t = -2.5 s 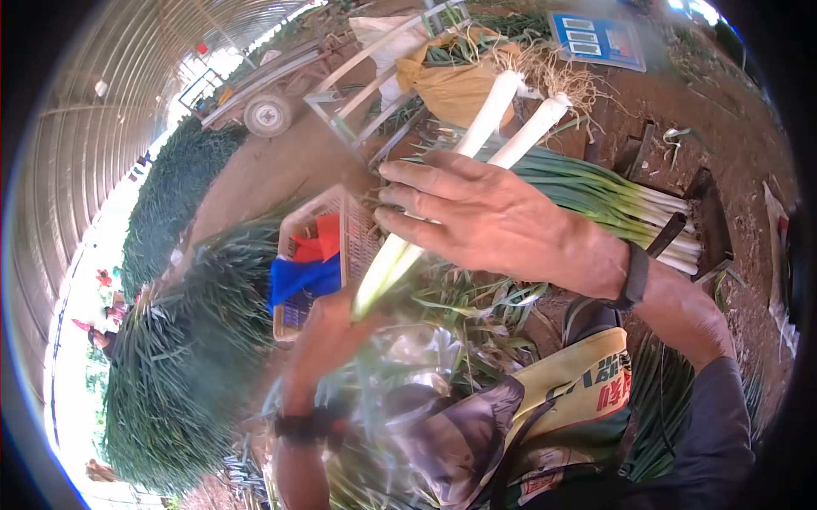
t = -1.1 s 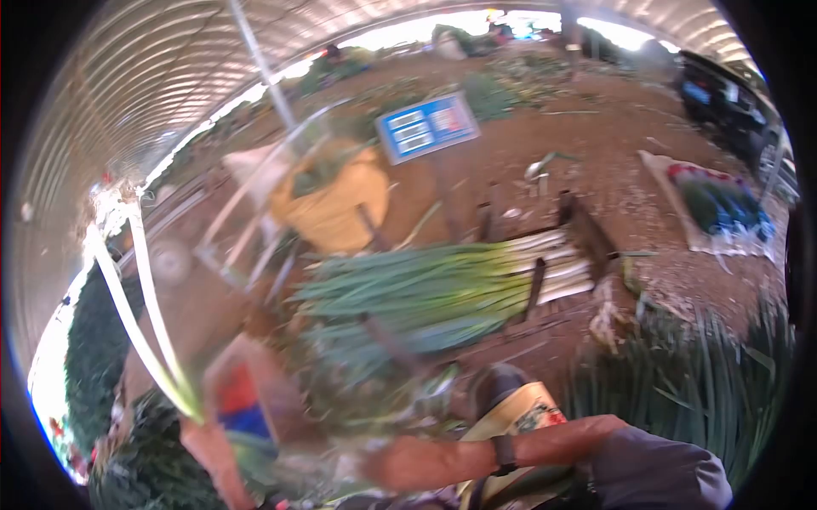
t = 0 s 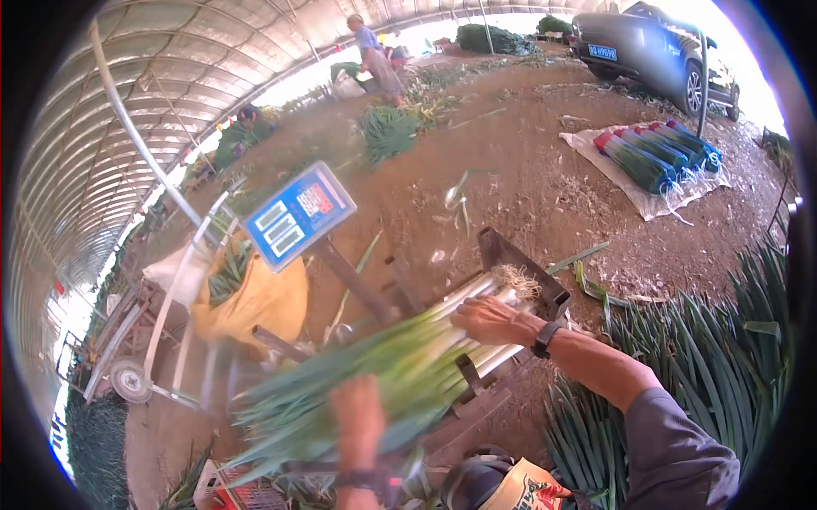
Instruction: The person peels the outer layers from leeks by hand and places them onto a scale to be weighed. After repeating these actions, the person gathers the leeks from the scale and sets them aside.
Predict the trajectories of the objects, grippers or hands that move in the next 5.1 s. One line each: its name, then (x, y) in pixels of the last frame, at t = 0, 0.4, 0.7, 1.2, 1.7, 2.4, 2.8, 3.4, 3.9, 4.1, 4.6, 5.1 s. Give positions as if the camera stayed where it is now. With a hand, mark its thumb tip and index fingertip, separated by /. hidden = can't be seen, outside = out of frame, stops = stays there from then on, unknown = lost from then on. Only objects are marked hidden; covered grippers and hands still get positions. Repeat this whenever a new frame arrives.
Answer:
pair of peeled leeks: (402, 347) (426, 362) (427, 370) (427, 370) hidden hidden hidden hidden hidden hidden hidden hidden
left hand: (369, 400)/(368, 384) (426, 416)/(409, 387) (429, 414)/(419, 385) (413, 439)/(397, 413) outside outside unknown
right hand: (462, 321)/(465, 323) (509, 337)/(506, 331) (512, 346)/(503, 330) (509, 348)/(502, 331) (466, 439)/(467, 437) outside unknown

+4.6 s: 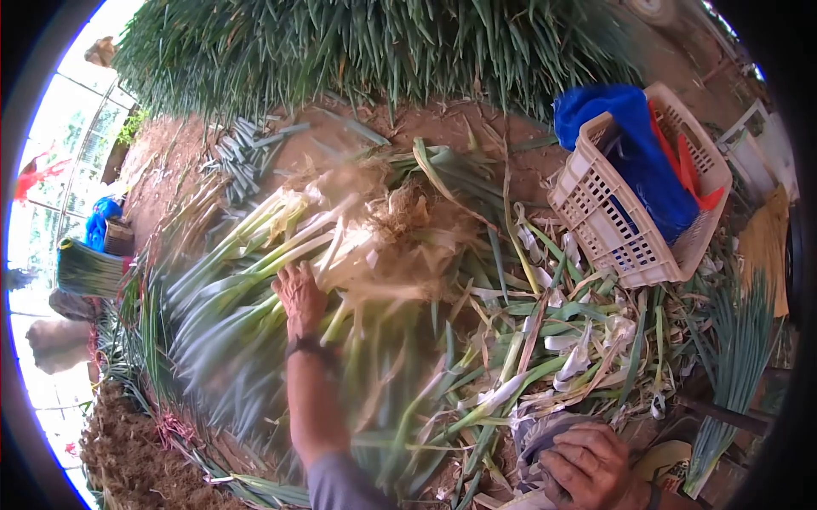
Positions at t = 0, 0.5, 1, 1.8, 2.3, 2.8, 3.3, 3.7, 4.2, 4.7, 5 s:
bunch of leeks with roots: (291, 274) (343, 377) (315, 360) (416, 469) outside outside outside outside outside outside hidden
left hand: (312, 289)/(302, 262) (390, 369)/(388, 362) (346, 342)/(345, 323) (442, 438)/(444, 433) (553, 445)/(560, 412) (644, 481)/(656, 453) (641, 495)/(640, 471) unknown
right hand: (553, 471)/(553, 455) (562, 473)/(561, 458) (566, 475)/(566, 457) (608, 482)/(617, 469) (665, 487)/(688, 471) unknown

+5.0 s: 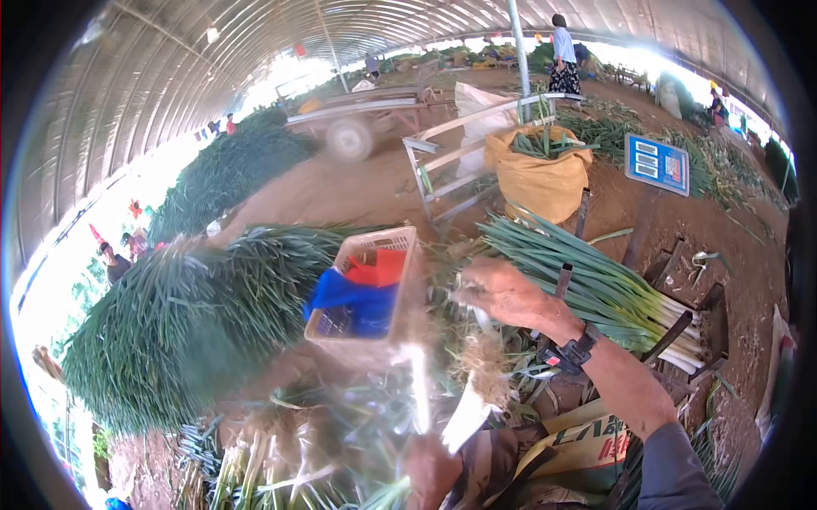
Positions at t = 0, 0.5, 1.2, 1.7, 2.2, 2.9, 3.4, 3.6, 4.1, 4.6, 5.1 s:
bunch of leeks with roots: (431, 459) (438, 455) (438, 456) (365, 447) (369, 437) (384, 435) (360, 445) (369, 438) (396, 436) (406, 431) (399, 425)
left hand: (454, 447)/(438, 439) (458, 449)/(446, 433) (453, 451)/(447, 434) (383, 450)/(384, 438) (377, 430)/(376, 410) (402, 434)/(400, 406) (377, 451)/(373, 418) (389, 452)/(387, 424) (392, 427)/(400, 419) (404, 424)/(400, 401) (395, 416)/(389, 400)
right hand: (462, 293)/(466, 284) (442, 358)/(449, 354) (464, 293)/(467, 292) (496, 340)/(499, 334) (422, 412)/(419, 387) (541, 249)/(538, 248) (517, 377)/(513, 370) (450, 362)/(440, 347) (411, 349)/(398, 346) (412, 364)/(398, 352) (413, 355)/(412, 360)

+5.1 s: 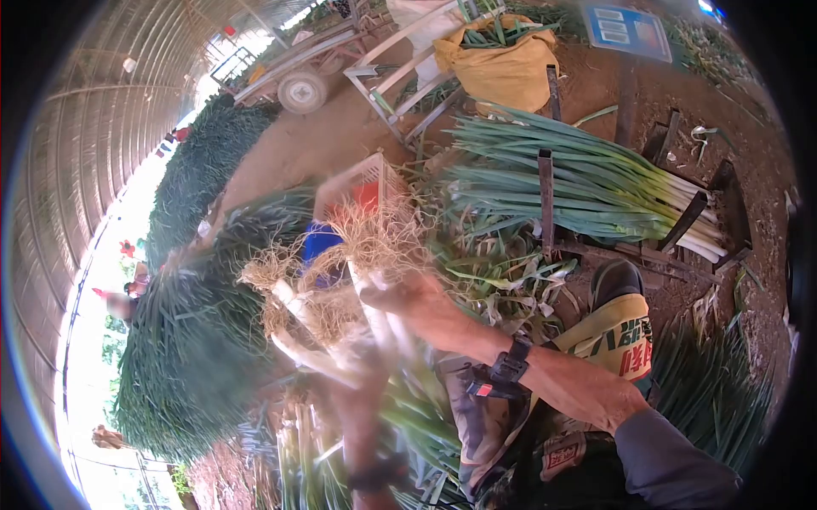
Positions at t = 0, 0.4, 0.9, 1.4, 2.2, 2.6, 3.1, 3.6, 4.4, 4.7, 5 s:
bunch of leeks with roots: (383, 382) (388, 385) (402, 377) (349, 366) (377, 364) (328, 379) (311, 393) (322, 394) (253, 427) (256, 411) (245, 411)
left hand: (381, 371)/(375, 354) (379, 368)/(372, 360) (416, 352)/(391, 337) (359, 335)/(336, 324) (391, 333)/(369, 322) (324, 354)/(311, 337) (307, 373)/(288, 356) (307, 375)/(286, 354) (209, 425)/(183, 395) (197, 388)/(187, 378) (189, 386)/(179, 381)
right hand: (368, 306)/(371, 310) (367, 302)/(372, 318) (381, 305)/(375, 294) (403, 395)/(380, 383) (416, 399)/(419, 396) (460, 413)/(455, 406) (380, 413)/(371, 389) (402, 439)/(393, 431) (442, 365)/(428, 352) (425, 430)/(414, 417) (445, 372)/(439, 366)

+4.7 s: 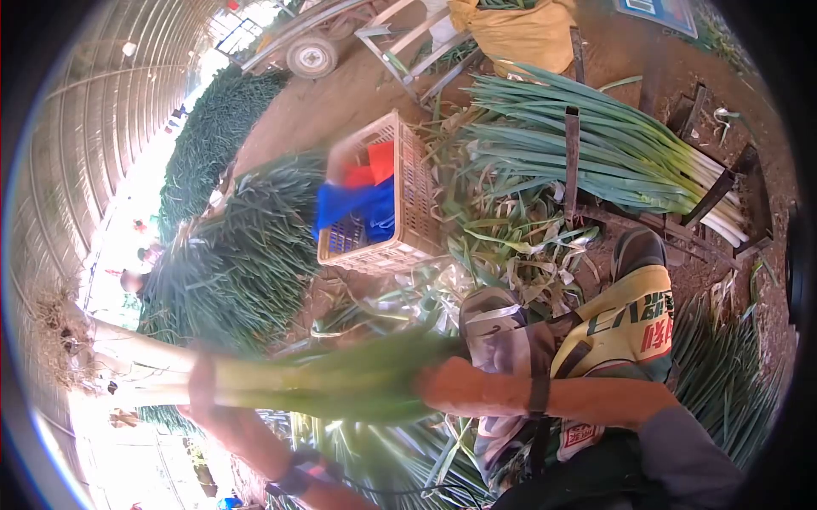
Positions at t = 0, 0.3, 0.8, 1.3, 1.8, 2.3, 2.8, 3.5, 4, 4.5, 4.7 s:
bunch of leeks with roots: (262, 382) (252, 382) (204, 322) (409, 314) (469, 345) (473, 345) (490, 335) (488, 343) (570, 235) (661, 49) (674, 111)
left hand: (198, 361)/(189, 350) (190, 359)/(181, 354) (157, 278)/(135, 283) (487, 245)/(479, 219) (535, 324)/(509, 290) (366, 398)/(360, 396) (354, 478)/(346, 476) (516, 346)/(494, 315) (509, 265)/(508, 221) (656, 54)/(673, 36) (679, 116)/(690, 105)
right hand: (441, 400)/(430, 386) (466, 339)/(460, 332) (510, 294)/(489, 267) (538, 253)/(471, 186) (584, 280)/(575, 266) (584, 280)/(576, 261) (597, 286)/(589, 264) (597, 291)/(597, 280) (615, 224)/(626, 200) (726, 94)/(727, 81) (727, 142)/(729, 136)

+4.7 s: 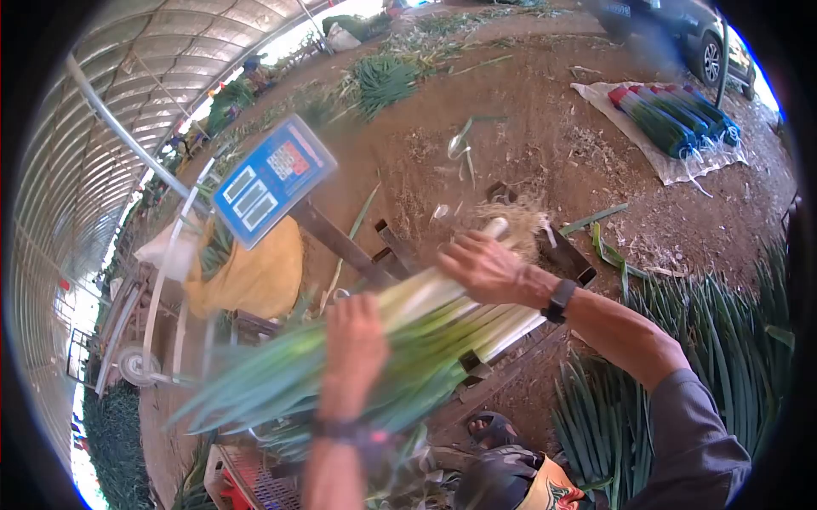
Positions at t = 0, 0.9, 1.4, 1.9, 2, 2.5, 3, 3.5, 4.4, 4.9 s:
bunch of leeks with roots: (364, 321) (413, 331) (418, 321) (419, 325) (416, 328) (422, 331) (407, 338) (403, 344) stops
loose green leek leaf: hidden hidden hidden hidden hidden hidden hidden hidden (275, 390) (236, 438)
left hand: (370, 329)/(369, 304) (446, 372)/(439, 358) (440, 354)/(428, 335) (445, 365)/(437, 351) (444, 367)/(437, 355) (448, 369)/(439, 356) (439, 355)/(430, 344) (354, 372)/(342, 376) (245, 384)/(249, 387) (173, 461)/(175, 467)
right hand: (448, 271)/(444, 262) (524, 308)/(515, 293) (525, 289)/(515, 280) (507, 290)/(507, 282) (493, 291)/(490, 288) (489, 301)/(486, 296) (494, 308)/(490, 300) (494, 318)/(491, 305) (494, 309)/(497, 307) (501, 309)/(499, 307)

